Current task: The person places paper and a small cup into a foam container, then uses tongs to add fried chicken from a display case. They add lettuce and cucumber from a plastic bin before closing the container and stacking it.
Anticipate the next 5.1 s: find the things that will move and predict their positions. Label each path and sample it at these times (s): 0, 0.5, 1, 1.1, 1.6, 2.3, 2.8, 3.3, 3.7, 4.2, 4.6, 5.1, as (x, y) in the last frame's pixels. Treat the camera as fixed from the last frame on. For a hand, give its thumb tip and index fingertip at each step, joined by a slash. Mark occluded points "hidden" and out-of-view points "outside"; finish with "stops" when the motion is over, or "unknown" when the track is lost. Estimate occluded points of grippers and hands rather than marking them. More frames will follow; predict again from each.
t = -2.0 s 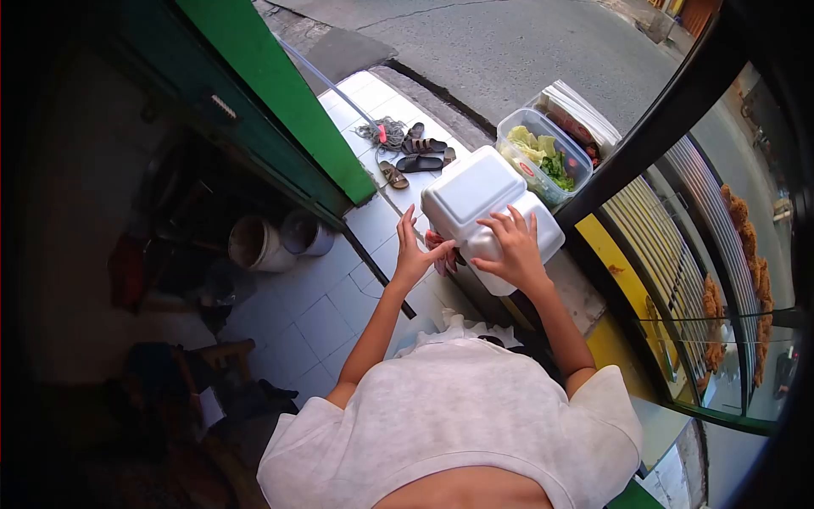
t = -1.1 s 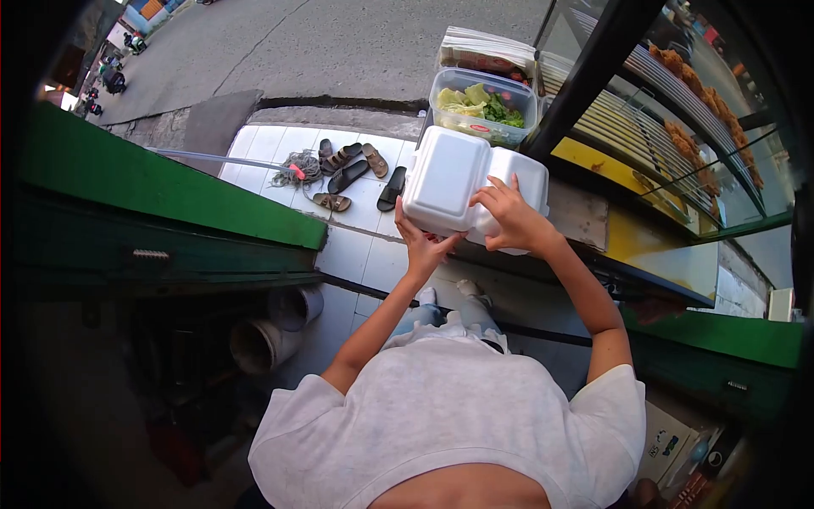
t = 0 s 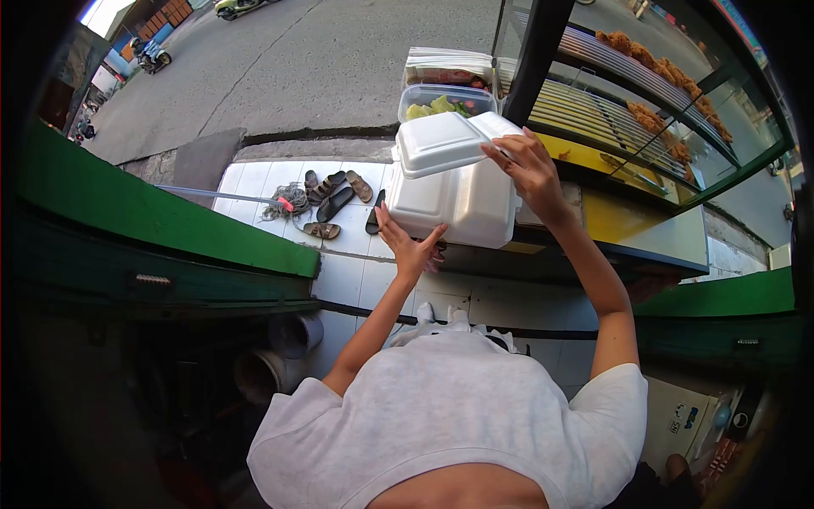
white foam clamshell container: (458, 140) (473, 158) (445, 167) (442, 166) (445, 169) (450, 170) (450, 170) (461, 153) (456, 158) (449, 149) stops
brown paper liner: (568, 201) (568, 201) (568, 201) (568, 201) (556, 203) (555, 202) (555, 183) (480, 187) (474, 194) (452, 187) stops
left hand: (445, 228)/(381, 207) (452, 195)/(402, 140) (417, 179)/(395, 142) (416, 179)/(393, 143) (417, 181)/(395, 145) (422, 183)/(401, 148) (418, 180)/(399, 147) (416, 169)/(405, 142) (414, 170)/(399, 144) (415, 163)/(394, 129) (419, 166)/(399, 128) (420, 168)/(398, 129)
right hand: (502, 163)/(481, 145) (526, 174)/(539, 142) (531, 214)/(531, 198) (526, 224)/(527, 211) (519, 224)/(522, 219) (523, 221)/(522, 212) (559, 194)/(560, 189) (450, 236)/(444, 226) (437, 234)/(435, 223) (444, 205)/(437, 184) (424, 207)/(421, 184) (426, 212)/(420, 193)

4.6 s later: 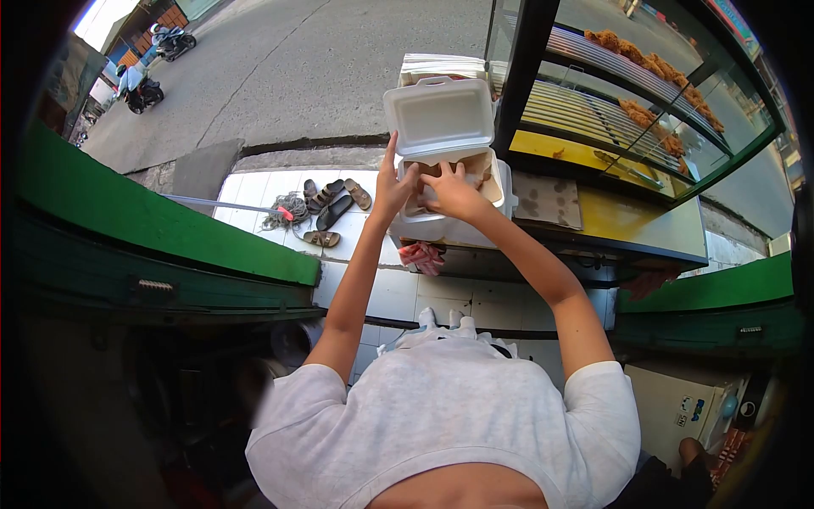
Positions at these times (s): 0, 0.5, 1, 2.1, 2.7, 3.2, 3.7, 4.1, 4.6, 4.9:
white foam clamshell container: (444, 151) (443, 151) (450, 158) (341, 96) (358, 95) (399, 124) (408, 140) (406, 139) (461, 173) (582, 256)
brown paper liner: (452, 182) (448, 182) (455, 189) (343, 111) (358, 111) (394, 147) (404, 165) (401, 165) (450, 207) (570, 289)
small plastic sauce cup: hidden hidden hidden (422, 87) (409, 63) (428, 140) (434, 160) (430, 157) (483, 208) (590, 295)
left hand: (416, 168)/(395, 131) (417, 169)/(394, 132) (417, 173)/(394, 139) (311, 112)/(297, 94) (326, 109)/(319, 87) (361, 136)/(361, 107) (376, 151)/(363, 124) (376, 150)/(363, 122) (417, 170)/(418, 134) (542, 241)/(555, 215)
right hand: (422, 208)/(418, 186) (424, 212)/(417, 194) (486, 169)/(473, 156) (425, 95)/(432, 88) (408, 69)/(420, 59) (432, 151)/(430, 131) (439, 176)/(436, 148) (428, 171)/(427, 152) (494, 206)/(507, 184) (599, 291)/(612, 274)

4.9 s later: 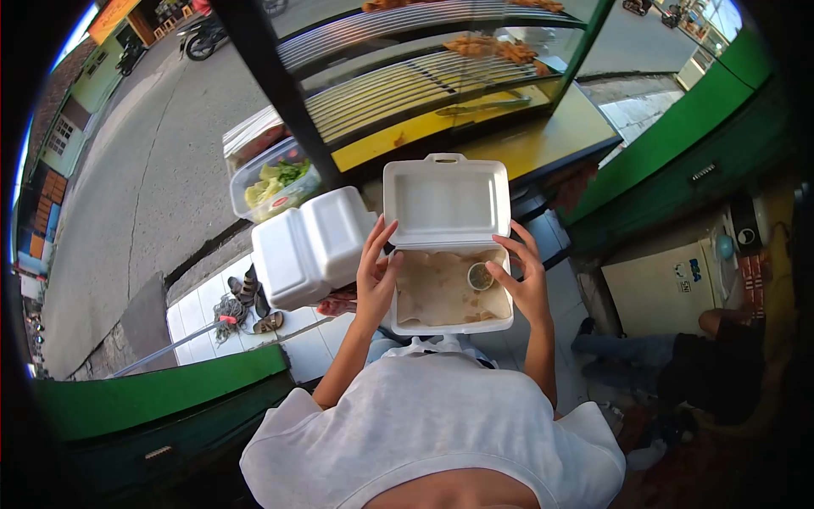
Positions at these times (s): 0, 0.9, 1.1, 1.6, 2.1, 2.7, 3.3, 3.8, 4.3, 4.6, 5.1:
white foam clamshell container: (448, 244) (556, 148) (553, 141) (551, 139) (541, 157) (518, 157) (513, 160) (504, 161) (506, 159) (509, 161) (510, 165)
brown paper liner: (449, 288) (561, 176) (560, 169) (565, 164) (558, 180) (538, 182) (534, 185) (526, 185) (528, 183) (529, 185) (531, 190)
small plastic sauce cup: (480, 276) (577, 171) (574, 162) (574, 152) (565, 164) (545, 164) (540, 167) (531, 167) stops
metal tongs with green handles: (490, 106) (490, 106) (490, 106) (490, 106) (490, 106) (490, 106) (490, 106) (489, 102) (495, 106) (538, 141) (534, 139)
sliding glass display door: (509, 45) (513, 33) (507, 27) (513, 27) (489, 34) (438, 41) (416, 46) stops
left hand: (399, 255)/(395, 223) (526, 152)/(528, 131) (525, 146)/(526, 127) (531, 153)/(525, 135) (523, 178)/(514, 161) (500, 179)/(488, 162) (496, 185)/(484, 167) (487, 185)/(475, 167) (488, 182)/(477, 164) (492, 182)/(481, 164) (492, 187)/(481, 170)
right hand: (488, 266)/(495, 239) (587, 79)/(585, 68) (581, 61)/(576, 51) (565, 64)/(560, 52) (549, 67)/(547, 49) (514, 73)/(509, 50) (509, 76)/(501, 54) (524, 102)/(522, 97) (523, 111)/(525, 104) (560, 148)/(563, 141) (540, 144)/(548, 109)

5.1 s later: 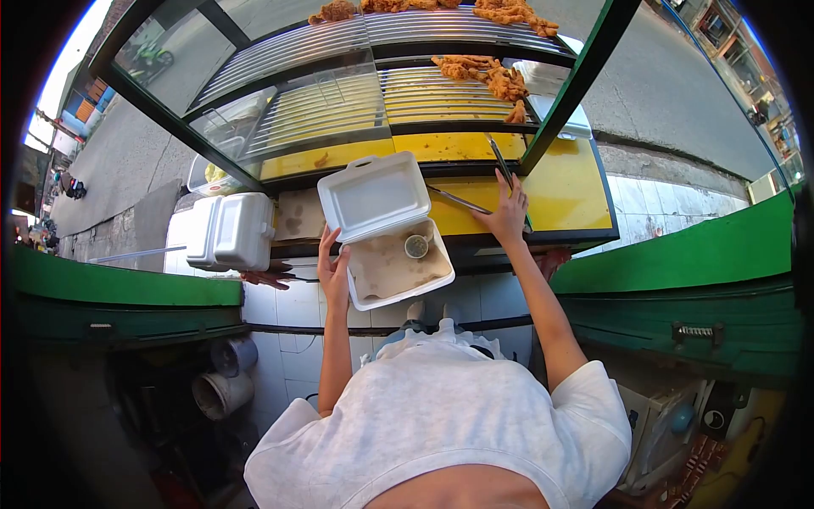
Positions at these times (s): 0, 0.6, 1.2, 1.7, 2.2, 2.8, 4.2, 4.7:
white foam clamshell container: (384, 230) (396, 235) (410, 232) (424, 233) (430, 232) (421, 228) (443, 206) (443, 207)
brown paper liner: (397, 266) (407, 271) (417, 267) (426, 269) (430, 265) (425, 261) (446, 245) (445, 245)
small plastic sauce cup: (416, 247) (427, 254) (439, 254) (449, 259) (453, 257) (447, 248) (462, 238) (467, 244)
metal tongs with green handles: (493, 197) (495, 199) (489, 119) (478, 89) (481, 88) (484, 158) (478, 204) (483, 213)
fried chicken piece: (453, 69) (453, 69) (453, 69) (451, 68) (443, 67) (428, 111) (424, 244) (420, 244)
left hand: (347, 249)/(339, 228) (359, 253)/(350, 231) (373, 245)/(367, 224) (385, 242)/(385, 224) (391, 239)/(392, 220) (385, 240)/(382, 220) (406, 213)/(405, 200) (407, 213)/(405, 196)
right hand: (476, 209)/(500, 171) (499, 216)/(510, 190) (497, 148)/(517, 121) (475, 95)/(486, 80) (476, 96)/(483, 83) (497, 170)/(500, 138) (494, 205)/(468, 199) (500, 216)/(477, 202)

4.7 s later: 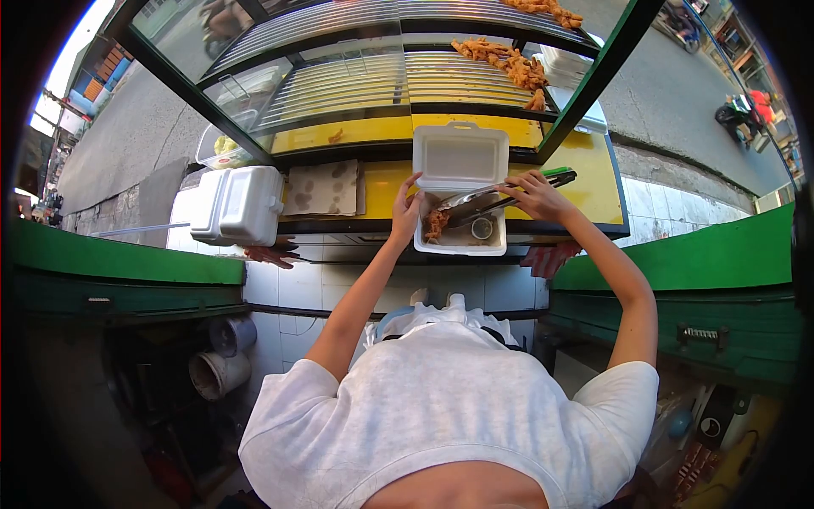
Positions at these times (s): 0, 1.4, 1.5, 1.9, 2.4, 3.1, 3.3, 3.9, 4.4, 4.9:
white foam clamshell container: (460, 190) (251, 305) (228, 310) (184, 285) (164, 204) (175, 168) (178, 167) (189, 158) stops
brown paper liner: (460, 228) (277, 319) (253, 324) (201, 301) (172, 224) (176, 189) (178, 188) (190, 178) (193, 175) (193, 171)
small plastic sauce cup: (482, 228) (284, 303) (257, 309) (202, 291) (174, 216) (180, 184) (182, 183) (194, 172) (197, 169) (197, 165)
metal tongs with green handles: (504, 195) (305, 241) (271, 246) (208, 224) (208, 164) (234, 143) (236, 140) (227, 127) (239, 130) (198, 133)
fried chicken piece: (435, 225) (261, 341) (239, 344) (188, 318) (158, 235) (159, 193) (160, 190) (170, 180) stops
green lettuce leaf: hidden hidden hidden hidden hidden hidden hidden hidden (226, 127) (186, 131)
left hand: (424, 193)/(422, 176) (242, 335)/(219, 327) (222, 339)/(202, 333) (176, 310)/(160, 303) (150, 224)/(140, 213) (160, 180)/(158, 166) (164, 176)/(163, 162) (175, 168)/(173, 155) stops
right hand: (517, 202)/(496, 186) (332, 260)/(315, 232) (295, 266)/(280, 233) (222, 249)/(219, 213) (204, 179)/(222, 154) (231, 156)/(242, 140) (235, 150)/(243, 146) (222, 134)/(233, 121) (234, 134)/(242, 121) (195, 140)/(204, 129)

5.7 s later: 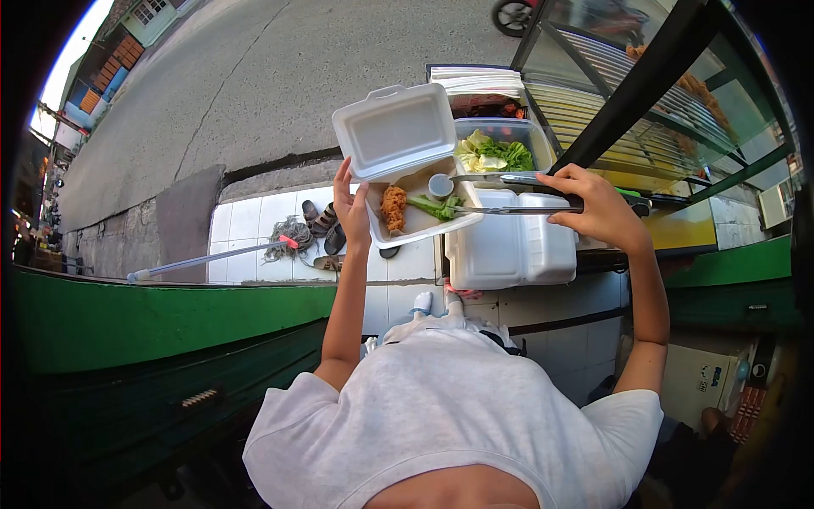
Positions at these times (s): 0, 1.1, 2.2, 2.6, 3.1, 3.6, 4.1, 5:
white foam clamshell container: (406, 167) (411, 170) (416, 163) (441, 170) (604, 290) (674, 303) (688, 246) (683, 242)
brown paper liner: (420, 204) (426, 205) (430, 201) (447, 216) (587, 325) (661, 328) (682, 270) (686, 266)
small plastic sauce cup: (440, 186) (445, 188) (452, 179) (476, 195) (610, 326) (675, 328) (692, 267) (693, 256)
metal tongs with green handles: (541, 197) (543, 145) (511, 194) (528, 211) (655, 325) (691, 351) (726, 271) (682, 176)
fried chicken piece: (393, 209) (399, 211) (404, 204) (422, 211) (572, 313) (654, 316) (674, 262) (679, 271)
green lettuce leaf: (436, 206) (440, 210) (455, 203) (476, 220) (597, 345) (666, 341) (688, 281) (694, 269)
pale green vegetable piece: hidden (489, 105) (428, 194) (449, 209) (589, 323) (662, 325) (682, 268) (686, 266)
left hand: (367, 183)/(349, 158) (373, 186)/(355, 162) (379, 179)/(360, 154) (398, 181)/(383, 153) (574, 276)/(580, 243) (659, 289)/(666, 263) (674, 236)/(675, 220) (672, 255)/(669, 244)
right hand: (556, 220)/(540, 178) (548, 157)/(553, 142) (512, 209)/(507, 182) (537, 238)/(542, 207) (641, 355)/(664, 338) (681, 374)/(695, 363) (722, 286)/(729, 279) (677, 181)/(673, 168)

